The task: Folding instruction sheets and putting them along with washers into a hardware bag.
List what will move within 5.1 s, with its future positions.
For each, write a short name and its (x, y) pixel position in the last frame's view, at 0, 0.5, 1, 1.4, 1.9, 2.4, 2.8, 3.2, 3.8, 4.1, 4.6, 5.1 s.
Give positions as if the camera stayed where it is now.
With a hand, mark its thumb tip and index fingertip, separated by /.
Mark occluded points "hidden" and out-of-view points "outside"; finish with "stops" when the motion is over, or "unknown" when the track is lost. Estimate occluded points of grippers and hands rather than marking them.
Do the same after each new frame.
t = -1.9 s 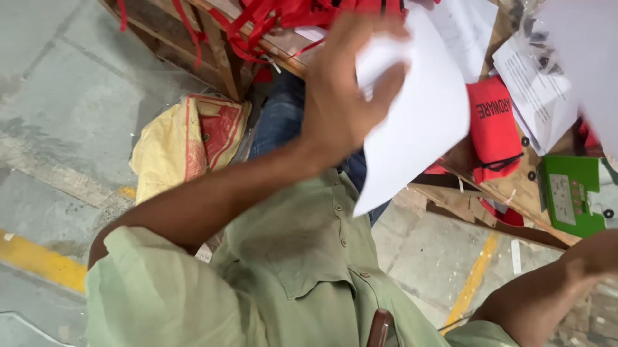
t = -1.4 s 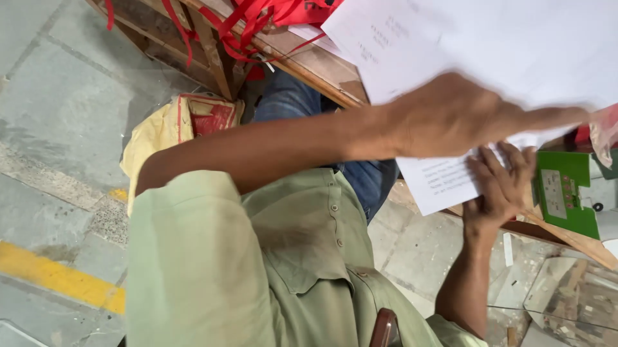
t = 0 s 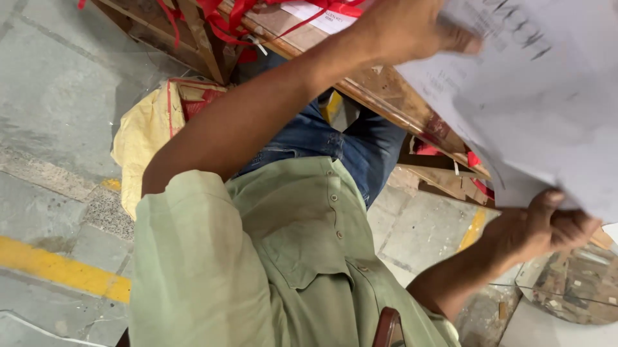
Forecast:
white instruction sheets: (531, 96) (498, 80) (504, 75) (508, 70) (508, 66) (509, 67) (511, 64) (511, 58) (518, 58) (550, 52) (534, 50) (524, 48)
right hand: (550, 187)/(564, 201) (496, 132)/(538, 121) (519, 130)/(553, 121) (550, 132)/(555, 124) (562, 125)/(572, 117) (571, 136)/(568, 128) (574, 132)/(583, 119) (566, 129)/(600, 108) (567, 126)/(568, 110) (491, 118)/(507, 109) (441, 112)/(472, 99) (443, 113)/(472, 101)

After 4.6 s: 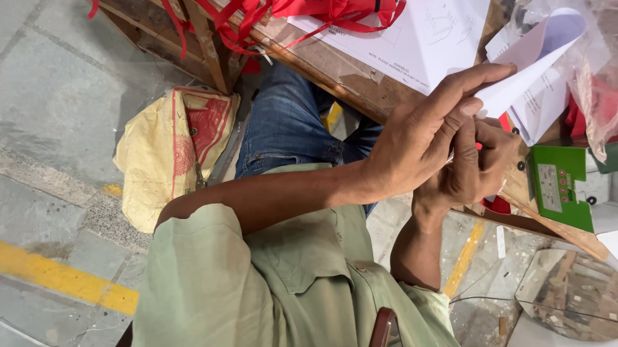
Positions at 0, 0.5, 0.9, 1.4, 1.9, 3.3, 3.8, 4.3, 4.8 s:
white instruction sheets: (526, 66) (518, 64) (523, 64) (509, 108) (357, 118) (413, 98) (410, 61) (451, 163) (493, 141)
left hand: (471, 106)/(488, 79) (469, 112)/(496, 72) (469, 118)/(495, 88) (467, 102)/(488, 74) (517, 140)/(542, 125) (506, 171)/(540, 181) (594, 193)/(604, 162) (513, 117)/(523, 99) (460, 137)/(464, 124)
right hand: (441, 122)/(470, 110) (443, 123)/(470, 112) (445, 124)/(467, 112) (456, 144)/(501, 125) (476, 170)/(497, 158) (480, 182)/(473, 198) (409, 186)/(415, 188) (466, 186)/(465, 185) (506, 188)/(586, 208)

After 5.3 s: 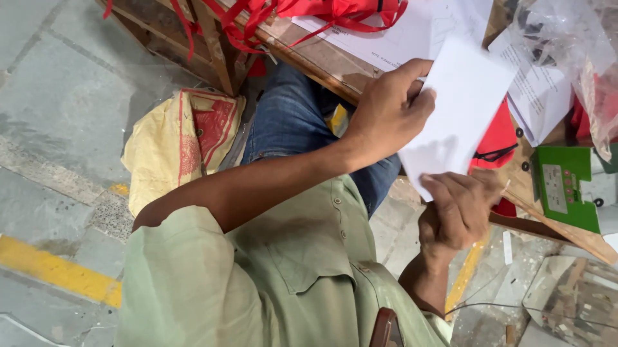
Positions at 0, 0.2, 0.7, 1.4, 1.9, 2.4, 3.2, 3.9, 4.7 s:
white instruction sheets: (456, 116) (461, 126) (463, 166) (460, 181) (469, 171) (471, 172) (467, 178) (512, 187) (517, 186)
left hand: (433, 91)/(436, 79) (449, 102)/(456, 90) (453, 148)/(474, 138) (460, 162)/(456, 160) (441, 184)/(447, 152) (453, 167)/(472, 134) (455, 165)/(458, 155) (417, 181)/(407, 179) (492, 184)/(494, 168)
right hand: (430, 188)/(426, 175) (454, 176)/(455, 162) (477, 144)/(502, 129) (476, 151)/(497, 138) (519, 151)/(518, 151) (528, 148)/(520, 155) (544, 151)/(530, 162) (596, 193)/(581, 187) (496, 209)/(499, 202)

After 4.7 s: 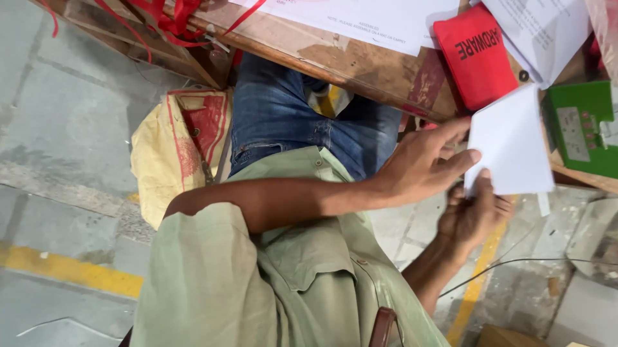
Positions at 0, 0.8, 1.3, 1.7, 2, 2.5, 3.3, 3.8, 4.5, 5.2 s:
white instruction sheets: (509, 145) (489, 149) (497, 144) (502, 137) (507, 139) (496, 136) (492, 128) (495, 135) (492, 148) (490, 152)
red HARDWARE bag: (476, 60) (473, 53) (468, 52) (471, 52) (476, 56) (474, 62) (474, 52) (474, 61) (458, 58) (466, 66)
left hand: (474, 149)/(477, 128) (474, 83)/(473, 79) (476, 95)/(475, 91) (463, 95)/(473, 93) (472, 113)/(481, 101) (450, 105)/(465, 104) (441, 109)/(462, 74) (443, 118)/(468, 88) (489, 109)/(491, 100) (496, 113)/(497, 106)
right hand: (490, 173)/(494, 163) (497, 178)/(495, 167) (495, 168)/(499, 161) (496, 163)/(503, 157) (496, 164)/(504, 153) (493, 163)/(500, 154) (479, 150)/(488, 137) (486, 157)/(494, 139) (493, 164)/(486, 155) (483, 157)/(476, 152)

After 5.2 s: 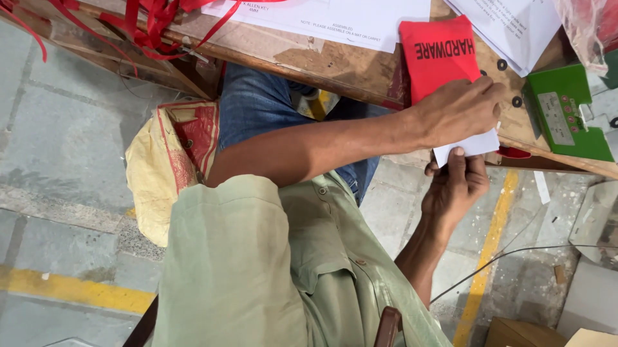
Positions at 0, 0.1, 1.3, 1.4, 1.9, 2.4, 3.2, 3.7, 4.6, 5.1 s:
white instruction sheets: (467, 145) (466, 143) (464, 93) (454, 92) (436, 102) (436, 102) hidden hidden hidden hidden
red HARDWARE bag: (440, 62) (439, 59) (444, 47) (444, 53) (440, 54) (434, 58) (435, 70) (419, 56) stops
left hand: (473, 106)/(474, 100) (473, 107)/(472, 99) (456, 87)/(458, 84) (443, 85)/(445, 77) (408, 109)/(451, 68) (436, 123)/(450, 107) (405, 111)/(451, 59) (369, 100)/(381, 71) (383, 101)/(384, 87) (384, 99)/(390, 91)
right hand: (459, 151)/(453, 145) (458, 149)/(453, 144) (428, 99)/(435, 97) (413, 103)/(428, 105) (441, 124)/(444, 115) (444, 127)/(449, 118) (456, 110)/(455, 107) (391, 112)/(396, 85) (395, 102)/(394, 98) (396, 107)/(398, 93)

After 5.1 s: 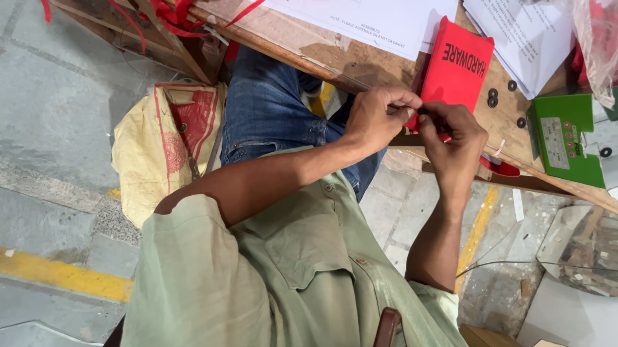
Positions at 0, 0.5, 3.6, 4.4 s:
green cardboard box: (565, 140) (565, 140) hidden (557, 129)
left hand: (411, 110)/(418, 102) (406, 100)/(410, 91) (438, 180)/(444, 178) (386, 214)/(394, 212)
right hand: (424, 119)/(430, 105) (481, 125)/(484, 118) unknown

